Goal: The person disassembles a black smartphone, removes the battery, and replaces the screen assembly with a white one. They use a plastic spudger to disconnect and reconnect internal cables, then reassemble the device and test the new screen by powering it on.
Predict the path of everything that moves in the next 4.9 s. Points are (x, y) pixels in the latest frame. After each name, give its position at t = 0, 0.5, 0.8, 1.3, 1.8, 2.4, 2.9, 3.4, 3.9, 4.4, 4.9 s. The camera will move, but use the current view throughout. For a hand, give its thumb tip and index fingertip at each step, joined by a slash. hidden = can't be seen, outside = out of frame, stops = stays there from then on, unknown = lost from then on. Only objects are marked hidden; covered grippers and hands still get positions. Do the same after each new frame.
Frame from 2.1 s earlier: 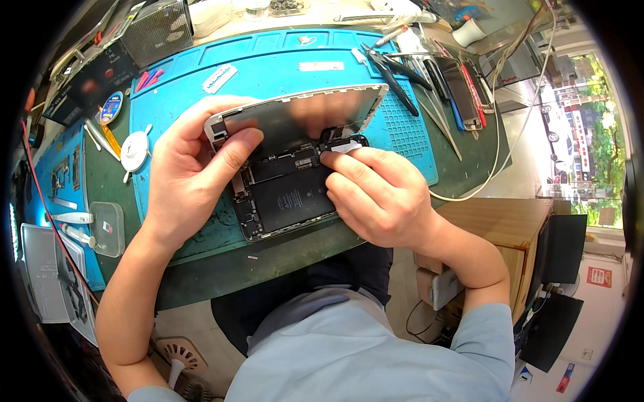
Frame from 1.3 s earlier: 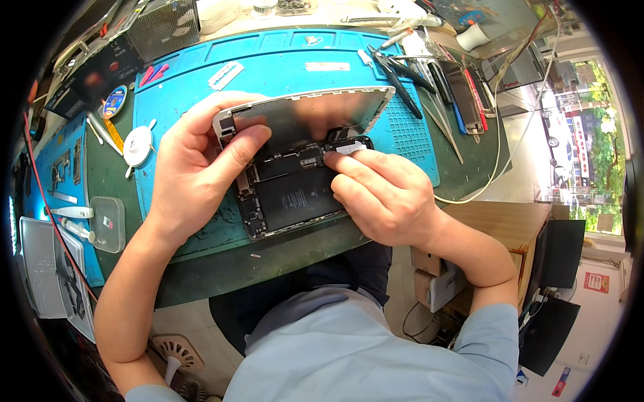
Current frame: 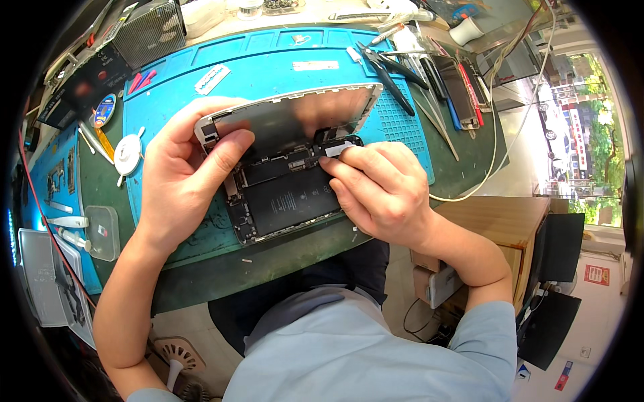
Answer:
white power cable with black connector: (481, 185) (481, 185) (481, 185) (481, 185) (481, 185) (481, 185) (481, 185) (488, 177) (482, 153) (480, 145) (480, 143)
left hand: (240, 142)/(243, 108) (243, 141)/(244, 109) (241, 141)/(242, 108) (237, 146)/(233, 114) (236, 148)/(229, 115) (237, 145)/(233, 113) (238, 140)/(237, 109) (237, 130)/(236, 102) (243, 131)/(242, 102) (247, 134)/(247, 107) (249, 134)/(247, 107)
right hand: (339, 184)/(330, 164) (338, 187)/(323, 164) (338, 187)/(328, 165) (339, 198)/(330, 168) (340, 198)/(327, 170) (344, 192)/(334, 168) (350, 185)/(340, 161) (391, 167)/(385, 148) (341, 163)/(338, 153) (342, 168)/(328, 157) (345, 171)/(326, 160)

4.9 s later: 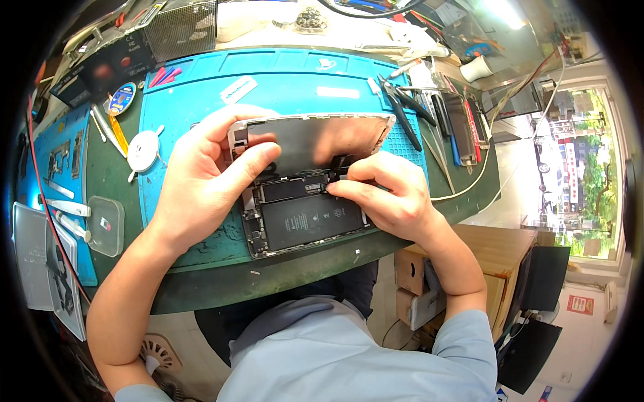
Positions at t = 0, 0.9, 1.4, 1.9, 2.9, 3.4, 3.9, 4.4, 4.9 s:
white phone screen assembly: (311, 143) (310, 143) (308, 140) (310, 142) (315, 161) (318, 166) (323, 191) (311, 173) (314, 169)
white power cable with black connector: (477, 180) (476, 181) (474, 185) (482, 188) (478, 194) stops
left hand: (273, 153)/(272, 125) (272, 151)/(275, 126) (267, 149)/(270, 120) (258, 155)/(265, 124) (265, 181)/(280, 147) (268, 185)/(284, 157) (271, 218)/(297, 185) (263, 189)/(288, 146) (268, 186)/(289, 143)
right hand: (352, 196)/(338, 185) (351, 194)/(334, 185) (349, 192)/(332, 184) (359, 193)/(351, 186) (348, 193)/(355, 187) (349, 206)/(356, 200) (350, 216)/(352, 204) (343, 198)/(347, 189) (334, 199)/(338, 192)

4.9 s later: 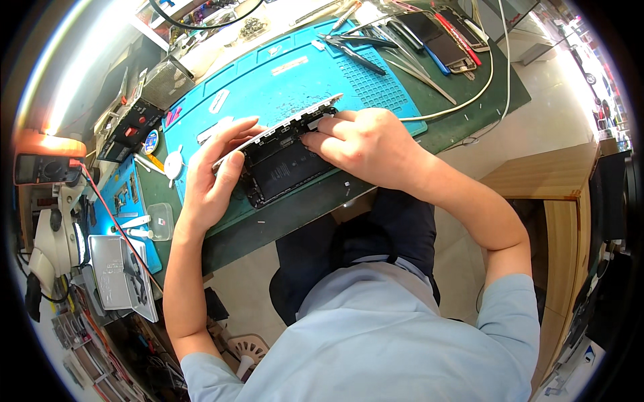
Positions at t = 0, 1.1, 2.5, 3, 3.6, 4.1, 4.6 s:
white phone screen assembly: (279, 129) (279, 127) (297, 157) (293, 156) (289, 162) stops
left hand: (242, 152)/(254, 119) (242, 151)/(255, 121) (269, 214)/(258, 136) (264, 210)/(255, 126) (263, 214)/(252, 132) (263, 213)/(243, 132) (262, 212)/(242, 134)
right hand: (323, 149)/(322, 141) (331, 149)/(321, 141) (345, 75)/(342, 61) (283, 28)/(274, 18) (277, 59)/(266, 47) (276, 59)/(269, 50) (278, 62)/(272, 54)

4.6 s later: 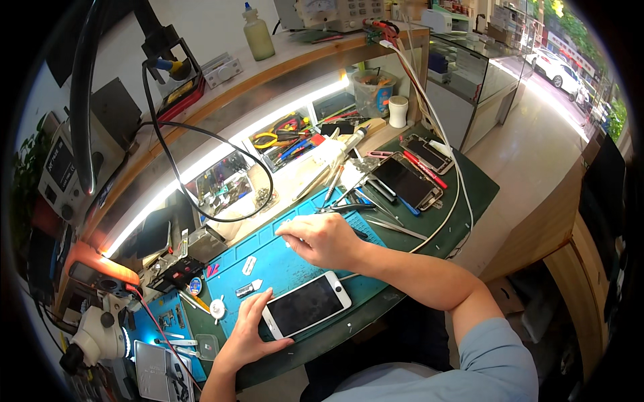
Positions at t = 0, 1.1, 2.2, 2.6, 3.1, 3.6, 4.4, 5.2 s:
right hand: (289, 239)/(284, 233) (292, 242)/(290, 237) (293, 243)/(292, 239) (307, 214)/(306, 209) (311, 233)/(310, 229) (305, 231)/(305, 227) (277, 238)/(283, 232) (493, 246)/(494, 242)

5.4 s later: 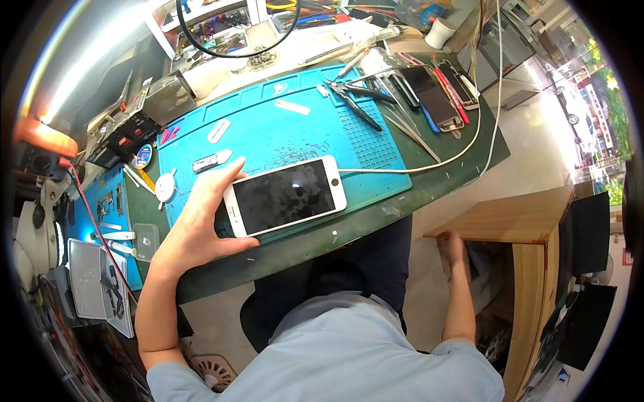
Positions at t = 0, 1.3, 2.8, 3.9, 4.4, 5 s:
right hand: (442, 236)/(440, 238) (341, 96)/(346, 90) (304, 115)/(307, 109) (306, 113)/(309, 107) (302, 116)/(304, 109) (306, 111)/(309, 107)

